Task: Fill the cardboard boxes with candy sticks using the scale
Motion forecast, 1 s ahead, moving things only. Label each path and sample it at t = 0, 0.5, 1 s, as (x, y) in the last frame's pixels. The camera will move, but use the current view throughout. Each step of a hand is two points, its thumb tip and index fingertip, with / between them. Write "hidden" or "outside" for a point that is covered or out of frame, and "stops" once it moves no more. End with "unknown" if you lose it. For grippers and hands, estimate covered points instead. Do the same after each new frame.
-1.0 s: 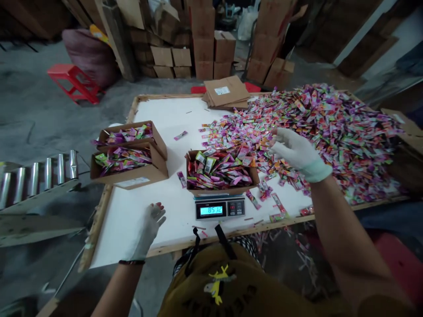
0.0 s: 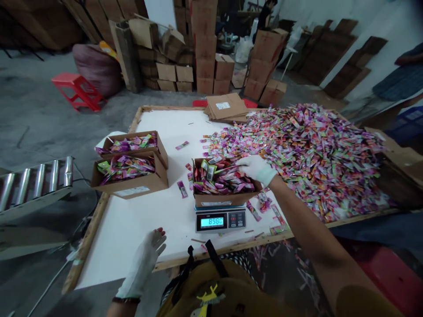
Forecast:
small bunch of candy sticks: (233, 167) (256, 152) (260, 154)
right hand: (238, 169)/(234, 169) (269, 159)/(267, 155) (271, 160)/(269, 156)

